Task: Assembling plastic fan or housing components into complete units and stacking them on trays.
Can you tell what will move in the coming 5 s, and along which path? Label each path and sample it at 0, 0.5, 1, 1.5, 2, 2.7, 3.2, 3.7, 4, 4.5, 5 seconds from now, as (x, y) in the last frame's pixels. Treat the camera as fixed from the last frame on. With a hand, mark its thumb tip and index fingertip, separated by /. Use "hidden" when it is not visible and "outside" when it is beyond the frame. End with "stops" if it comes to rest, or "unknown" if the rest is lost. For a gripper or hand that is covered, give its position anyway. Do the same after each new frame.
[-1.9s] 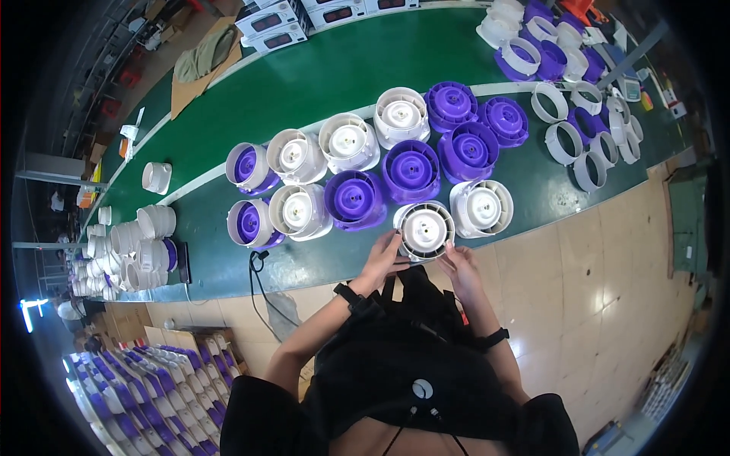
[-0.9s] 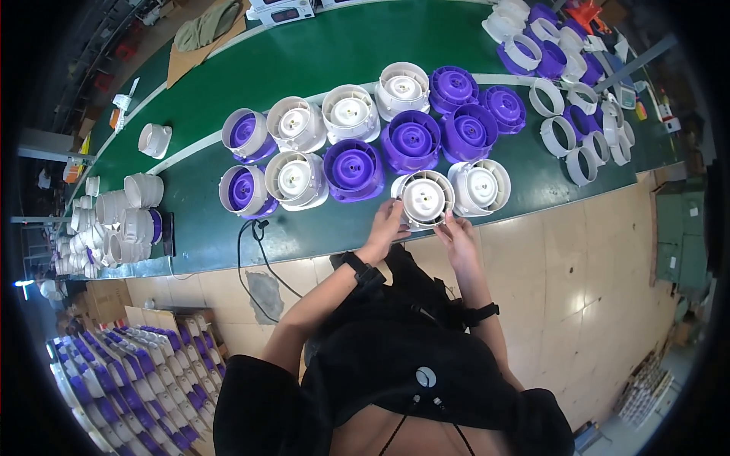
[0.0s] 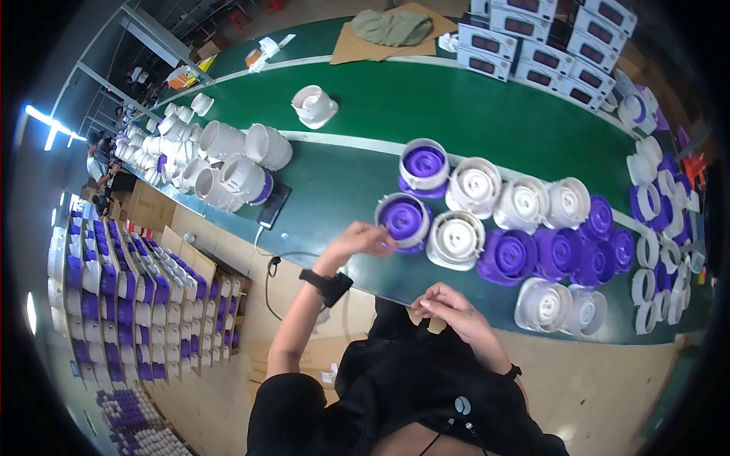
white plastic fan housing: (314, 106) (314, 106) (321, 100) (330, 106) (287, 96) (471, 306) (496, 312) (497, 301) (501, 291) stops
left hand: (385, 228)/(393, 245) (302, 134)/(310, 137) (312, 103)/(318, 108) (318, 113)/(321, 114) (265, 123)/(272, 116) (433, 314)/(441, 289) (473, 307)/(475, 293) (473, 295)/(469, 287) (479, 286)/(472, 279) (459, 293)/(459, 291) (374, 246)/(383, 246)
right hand: (427, 300)/(425, 301) (322, 169)/(321, 173) (345, 92)/(347, 95) (350, 101)/(356, 106) (303, 107)/(315, 100) (485, 344)/(493, 334) (503, 341)/(504, 336) (499, 330)/(502, 327) (505, 320)/(508, 317) (470, 336)/(470, 329) (405, 280)/(403, 276)

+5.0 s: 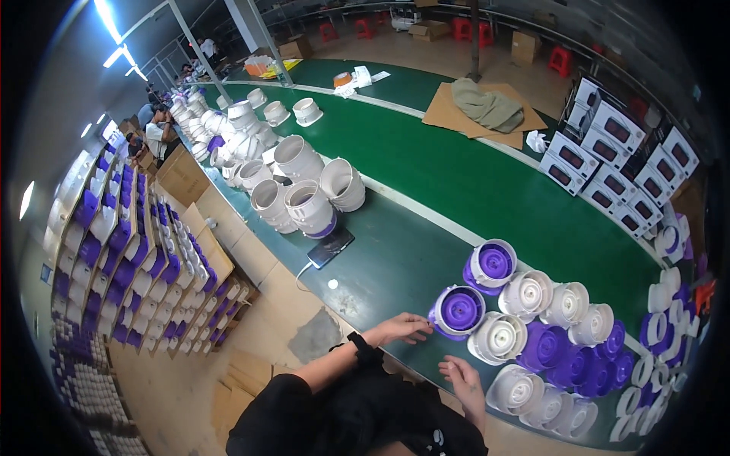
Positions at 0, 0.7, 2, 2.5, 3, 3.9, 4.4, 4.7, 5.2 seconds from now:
left hand: (428, 324)/(432, 324) (409, 302)/(413, 298) (404, 317)/(411, 300) (402, 324)/(409, 307) stops
right hand: (451, 364)/(446, 358) (442, 325)/(449, 336) (483, 335)/(500, 344) (467, 354)/(456, 362) (470, 347)/(460, 360) stops

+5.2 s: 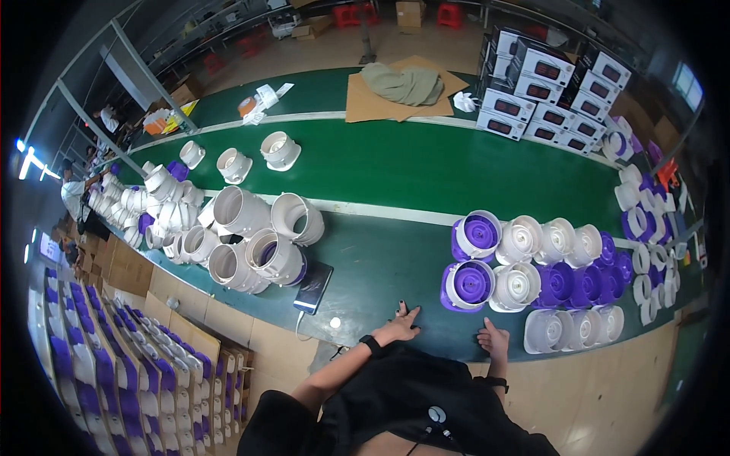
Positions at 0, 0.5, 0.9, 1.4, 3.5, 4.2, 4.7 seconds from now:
white plastic fan housing: (279, 150) (279, 150) (279, 150) (279, 150) (279, 150) (279, 150) (322, 109)
left hand: (419, 330)/(417, 307) (421, 335)/(419, 308) (420, 335)/(418, 308) (419, 335)/(418, 308) (363, 159)/(378, 148) (336, 171)/(329, 173) (349, 168)/(339, 169)
right hand: (488, 319)/(483, 332) (487, 319)/(483, 332) (487, 319)/(482, 332) (486, 319)/(482, 332) (357, 119)/(355, 116) (366, 144)/(375, 149) (372, 147)/(373, 148)

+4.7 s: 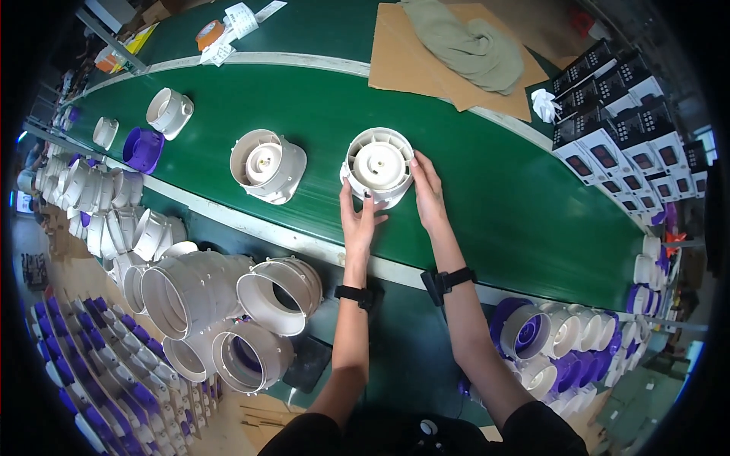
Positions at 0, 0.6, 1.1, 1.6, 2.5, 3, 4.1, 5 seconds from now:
white plastic fan housing: (379, 166) hidden outside (494, 444) (511, 415) stops
white plastic fan housing: (267, 165) (267, 165) (267, 165) (267, 165) (267, 165) (267, 165) (394, 197) (410, 302)
left hand: (370, 193)/(349, 179) (363, 403)/(333, 341) (403, 453)/(393, 434) (454, 441)/(455, 428) (490, 414)/(490, 398) (457, 421)/(461, 406) (376, 197)/(359, 178) (371, 339)/(373, 310)
right hand: (416, 161)/(413, 152) (513, 409)/(539, 341) outside/(481, 430) (487, 446)/(498, 428) (511, 425)/(515, 411) (490, 444)/(501, 435) (453, 211)/(450, 200) (461, 358)/(468, 320)

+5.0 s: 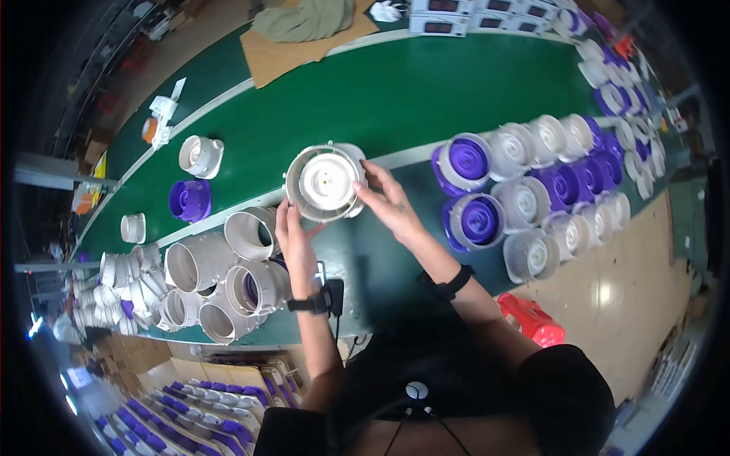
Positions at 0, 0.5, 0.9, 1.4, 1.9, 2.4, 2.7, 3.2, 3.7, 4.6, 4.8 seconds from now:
white plastic fan housing: (532, 255) (532, 255) (532, 255) (532, 255) (532, 255) (543, 249) (552, 244) (564, 241) stops
white plastic fan housing: (325, 181) (445, 283) (474, 280) (477, 274) (477, 273) (496, 270) (512, 268) (527, 261) stops
left hand: (293, 206)/(295, 194) (417, 296)/(416, 285) (459, 283)/(456, 271) (467, 266)/(464, 259) (461, 272)/(455, 262) (479, 268)/(471, 259) (495, 265)/(484, 256) (505, 255)/(495, 250) (454, 226)/(438, 214) (463, 211)/(451, 211) (459, 210)/(451, 211)
right hand: (358, 184)/(363, 164) (473, 303)/(475, 282) (495, 303)/(499, 286) (490, 296)/(496, 286) (514, 282)/(531, 272) (527, 269)/(549, 257) (536, 264)/(553, 253) (539, 268)/(552, 258) (530, 289)/(542, 282) (521, 286)/(532, 276) (518, 286)/(528, 277)

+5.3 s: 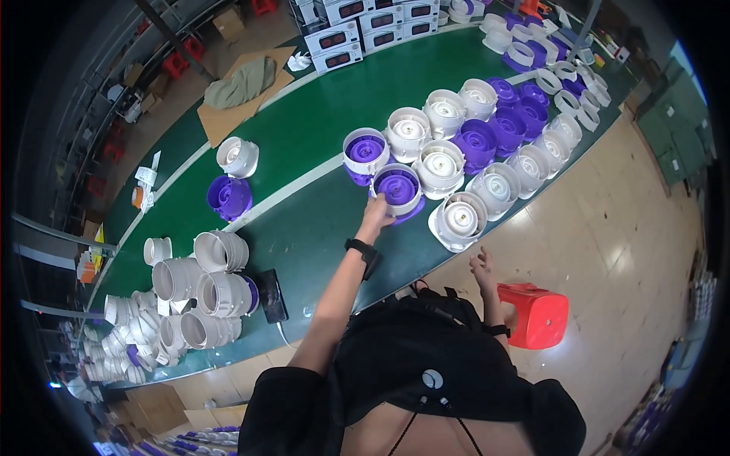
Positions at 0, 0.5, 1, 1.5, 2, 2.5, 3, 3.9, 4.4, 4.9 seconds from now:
purple housing with white ring: (397, 193) (413, 182) (406, 186) stops
purple plastic fan housing: (229, 197) (229, 197) (229, 197) (229, 197) (229, 197) (239, 159) (259, 157) (329, 176) stops
white plastic fan housing: (237, 157) (237, 157) (237, 157) (237, 157) (237, 157) (237, 157) (237, 157) (237, 157) (263, 102) (223, 123)
left hand: (381, 192)/(381, 197) (393, 180)/(393, 192) (352, 171)/(349, 170) (357, 168)/(355, 164) (300, 180)/(294, 182) (252, 186)/(257, 188) (269, 193)/(270, 190) (280, 148)/(280, 150) (301, 137)/(294, 136) (269, 150)/(263, 152)
right hand: (472, 257)/(482, 247) (466, 257)/(479, 246) (477, 273)/(490, 264) (486, 268)/(498, 257) (364, 204)/(367, 181) (282, 162)/(290, 163) (294, 163)/(302, 160) (285, 91)/(309, 105) (326, 94)/(334, 106) (289, 118)/(297, 125)

